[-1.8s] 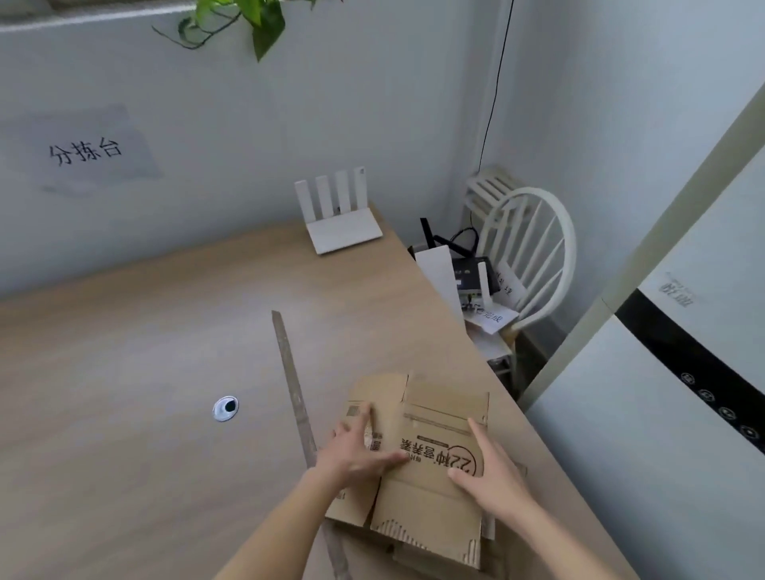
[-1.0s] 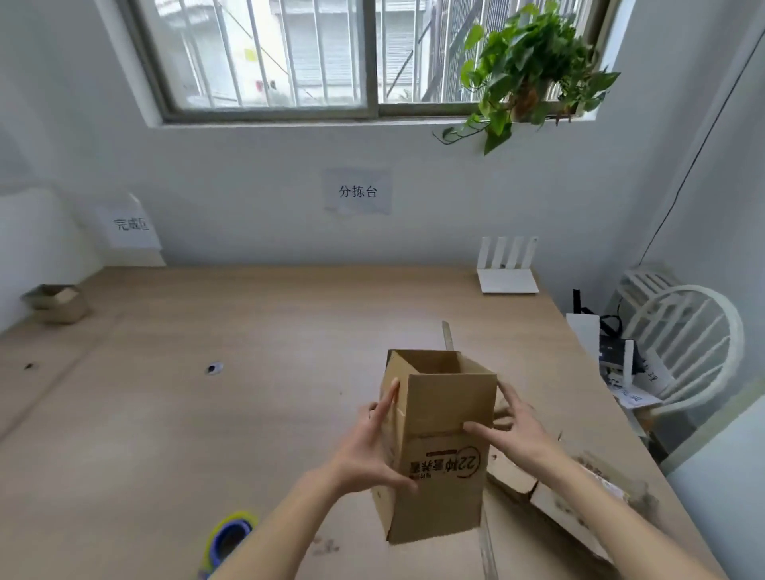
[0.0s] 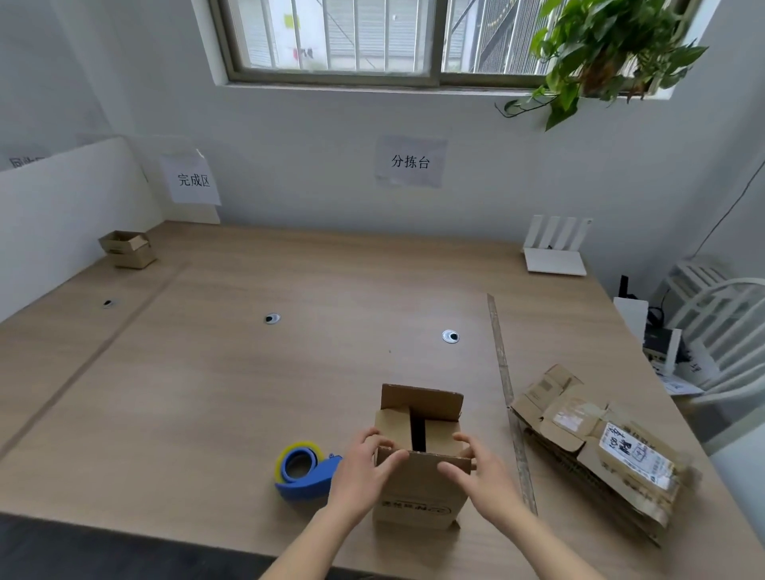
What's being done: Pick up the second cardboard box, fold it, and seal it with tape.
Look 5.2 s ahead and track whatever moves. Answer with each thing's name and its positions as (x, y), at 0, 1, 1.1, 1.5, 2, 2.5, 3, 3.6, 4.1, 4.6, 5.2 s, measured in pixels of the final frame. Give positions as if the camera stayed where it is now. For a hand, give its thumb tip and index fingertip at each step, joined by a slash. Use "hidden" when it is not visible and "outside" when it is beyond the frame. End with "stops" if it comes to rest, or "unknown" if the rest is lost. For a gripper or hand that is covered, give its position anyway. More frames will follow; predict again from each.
brown printed cardboard box: (420, 460) (413, 465) (413, 466) (410, 462) (408, 460) (415, 491) (425, 467) (418, 469) stops
blue tape dispenser with yellow roll: (306, 472) (306, 472) (306, 472) (311, 465) (321, 467) (383, 450) (389, 429) (400, 428) (417, 433) (417, 433) (400, 432)
left hand: (412, 450)/(399, 447) (396, 453)/(388, 419) (396, 453)/(389, 421) (336, 456)/(329, 429) (331, 469)/(323, 448) (421, 437)/(402, 433) (429, 413)/(406, 419) (447, 418)/(407, 416) (463, 431)/(424, 420) (462, 432)/(437, 417) (445, 430)/(418, 418)
right hand: (438, 464)/(450, 438) (428, 458)/(437, 422) (428, 456)/(437, 422) (427, 454)/(436, 420) (426, 456)/(434, 422) (426, 463)/(428, 442) (440, 418)/(427, 425) (454, 439)/(450, 436) (464, 458)/(474, 455) (461, 457)/(473, 457) (441, 452)/(455, 450)

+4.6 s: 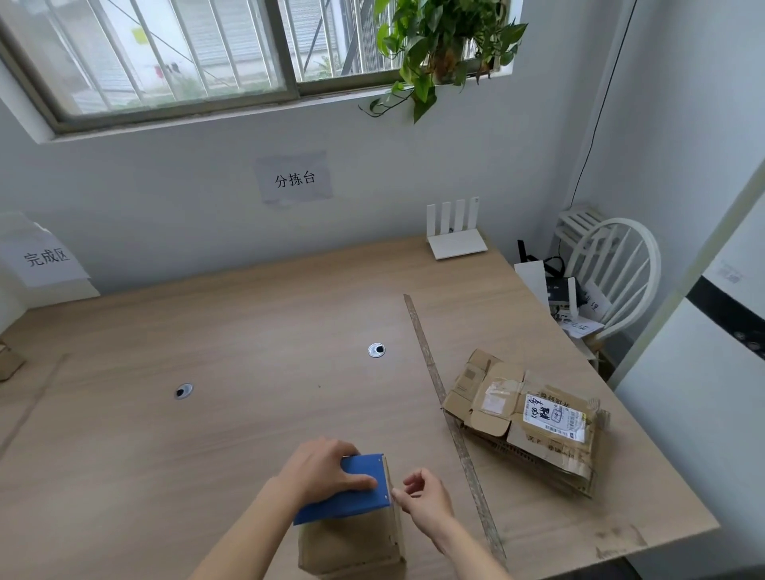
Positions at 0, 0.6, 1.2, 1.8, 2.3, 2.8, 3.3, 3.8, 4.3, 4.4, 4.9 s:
brown printed cardboard box: (351, 529) (350, 529) (312, 574) (291, 567) (286, 551) (282, 553) (276, 541) (305, 528) (308, 535) (311, 535) (306, 529)
blue tape dispenser with yellow roll: (342, 490) (324, 496) (208, 566) (172, 562) (176, 571) (191, 552) (181, 547) (213, 529) (222, 524) (228, 525) (231, 520)
left hand: (379, 479)/(359, 463) (363, 483)/(340, 472) (248, 545)/(241, 526) (222, 529)/(212, 528) (221, 543)/(214, 536) (228, 527)/(227, 513) (219, 521)/(222, 505) (250, 509)/(252, 488) (257, 507)/(258, 487) stops
right hand: (395, 491)/(407, 486) (374, 495)/(388, 485) (345, 536)/(370, 502) outside/(316, 488) outside/(305, 484) outside/(300, 482) (294, 575)/(294, 473) (325, 557)/(318, 458) (341, 558)/(323, 469) (345, 559)/(326, 470) (309, 515)/(326, 464)

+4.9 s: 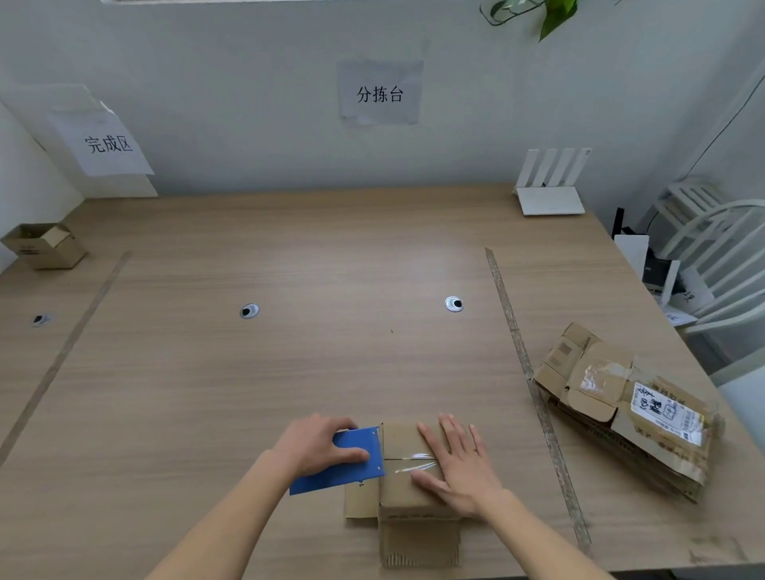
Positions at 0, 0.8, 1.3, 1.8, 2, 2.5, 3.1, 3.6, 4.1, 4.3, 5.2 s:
brown printed cardboard box: (416, 486) (415, 490) (416, 488) (419, 487) (418, 486) (439, 460) (413, 452) (409, 451) stops
blue tape dispenser with yellow roll: (337, 462) (325, 469) (302, 447) (297, 452) (297, 452) (297, 452) (297, 452) (297, 447) (299, 448) (298, 448) (302, 394)
left hand: (368, 453)/(358, 432) (356, 463)/(339, 451) (316, 452)/(317, 416) (376, 450)/(369, 452) (394, 454)/(388, 465) (425, 425)/(422, 401) (397, 435)/(398, 405) (326, 447)/(324, 421) (317, 459)/(306, 428) (322, 459)/(308, 423) (325, 425)/(320, 380)
right hand: (413, 470)/(422, 419) (414, 482)/(423, 427) (414, 479)/(423, 427) (413, 478)/(422, 425) (413, 478)/(423, 425) (432, 488)/(449, 425) (417, 469)/(417, 427) (411, 489)/(413, 425) (407, 489)/(416, 428) (405, 489)/(420, 429) (344, 396)/(327, 392)

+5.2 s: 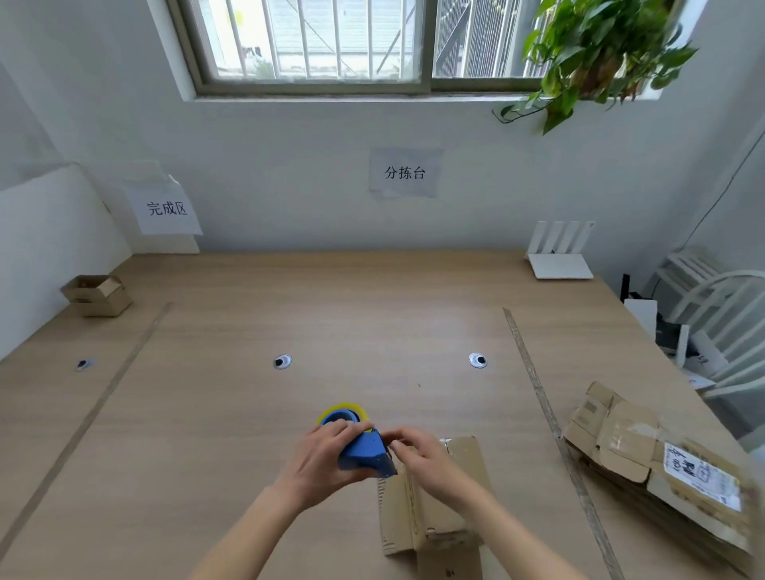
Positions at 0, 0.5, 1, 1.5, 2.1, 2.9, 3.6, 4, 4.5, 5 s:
brown printed cardboard box: (440, 505) (440, 505) (440, 505) (440, 505) (444, 503) (439, 494) (455, 490) (461, 500) (472, 499) (454, 503)
blue tape dispenser with yellow roll: (356, 440) (391, 444) (370, 518) (374, 527) (379, 527) (361, 528) (315, 513) (308, 516) stops
left hand: (380, 471)/(372, 427) (413, 474)/(407, 427) (406, 512)/(398, 482) (410, 515)/(397, 492) (414, 515)/(392, 497) (397, 526)/(374, 515) (341, 516)/(332, 482) (434, 512)/(427, 446) (466, 511)/(458, 463) (453, 522)/(443, 472)
right hand: (396, 443)/(380, 438) (428, 461)/(419, 446) (531, 524)/(529, 503) (517, 523)/(518, 508) (473, 492)/(499, 466) (414, 520)/(482, 467) (459, 528)/(487, 443) (502, 530)/(457, 459) (503, 514)/(508, 478) (489, 482)/(490, 444)

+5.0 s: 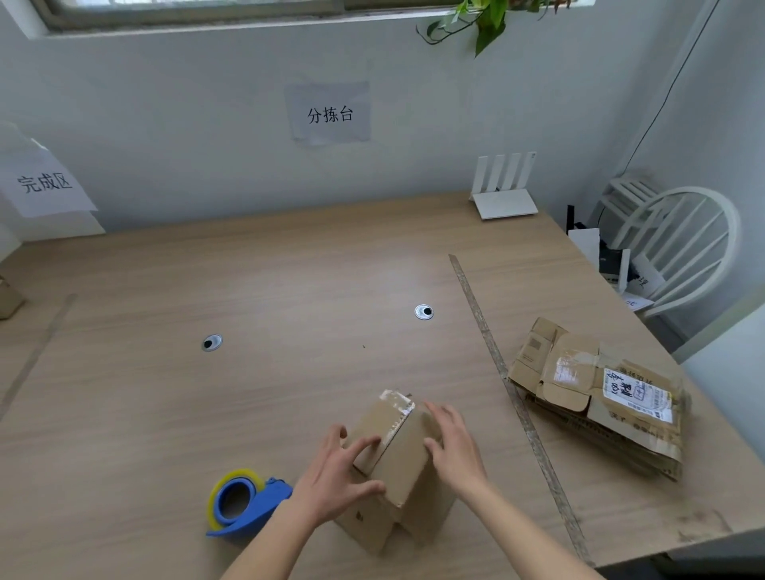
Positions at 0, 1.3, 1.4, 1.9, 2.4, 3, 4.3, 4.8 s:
brown printed cardboard box: (394, 464) (384, 454) (383, 454) (378, 455) (385, 455) (385, 455) (388, 447) (388, 446)
blue tape dispenser with yellow roll: (245, 503) (245, 503) (245, 503) (257, 501) (254, 471) (281, 489) (304, 487) (303, 488)
left hand: (387, 487)/(378, 437) (348, 477)/(329, 429) (317, 486)/(297, 443) (275, 505)/(264, 473) (273, 489)/(271, 446) (316, 474)/(310, 444) (332, 477)/(325, 449) (334, 472)/(323, 454)
right hand: (427, 439)/(427, 399) (386, 482)/(398, 412) (383, 467)/(394, 407) (376, 450)/(381, 406) (295, 462)/(292, 451) (441, 459)/(437, 460) (362, 468)/(423, 417) (362, 468)/(422, 416)

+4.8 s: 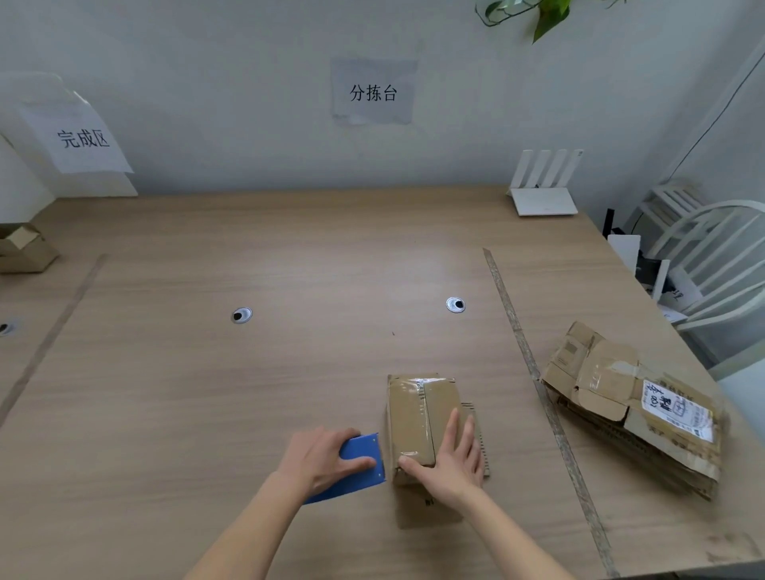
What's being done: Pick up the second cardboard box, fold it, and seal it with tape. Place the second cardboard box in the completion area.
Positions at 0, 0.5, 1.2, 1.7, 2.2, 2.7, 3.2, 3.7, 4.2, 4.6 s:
brown printed cardboard box: (428, 437) (428, 432) (424, 433) (432, 433) (484, 242) (590, 158) (569, 185) (257, 265) outside outside
blue tape dispenser with yellow roll: (343, 470) (350, 465) (314, 456) (312, 460) hidden hidden hidden hidden hidden hidden
left hand: (372, 457)/(358, 437) (387, 454)/(361, 447) (346, 465)/(334, 426) (416, 425)/(391, 396) (424, 281)/(428, 257) (558, 216)/(453, 144) (508, 269)/(460, 147) (218, 318)/(100, 252) outside outside
right hand: (399, 456)/(461, 410) (397, 455)/(462, 411) (384, 459)/(460, 412) (443, 435)/(458, 404) (498, 260)/(511, 255) (616, 237)/(673, 108) (589, 222)/(634, 62) (304, 320)/(317, 119) outside outside

